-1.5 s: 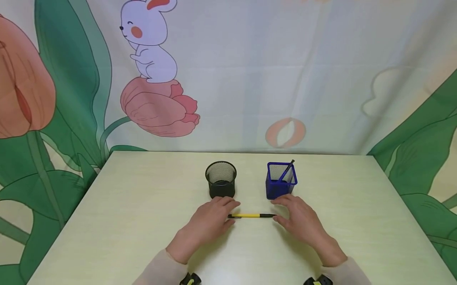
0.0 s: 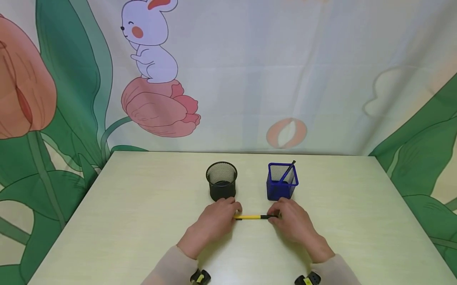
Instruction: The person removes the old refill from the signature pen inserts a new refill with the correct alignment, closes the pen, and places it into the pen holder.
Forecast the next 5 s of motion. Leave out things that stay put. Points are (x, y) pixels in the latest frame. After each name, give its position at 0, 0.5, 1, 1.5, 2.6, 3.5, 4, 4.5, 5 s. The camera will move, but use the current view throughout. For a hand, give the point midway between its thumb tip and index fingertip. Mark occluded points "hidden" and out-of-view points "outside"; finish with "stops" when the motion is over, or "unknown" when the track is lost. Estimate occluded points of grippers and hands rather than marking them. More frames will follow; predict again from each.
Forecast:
yellow and black pen: (253, 217) (253, 217) (253, 214) (253, 212) (254, 205) (253, 196) (253, 188) (253, 185) (253, 184)
left hand: (231, 206) (231, 207) (230, 206) (231, 205) (232, 198) (229, 189) (229, 184) stops
right hand: (259, 210) (259, 210) (260, 208) (260, 205) (261, 201) (261, 192) (262, 185) (265, 182) (270, 179)

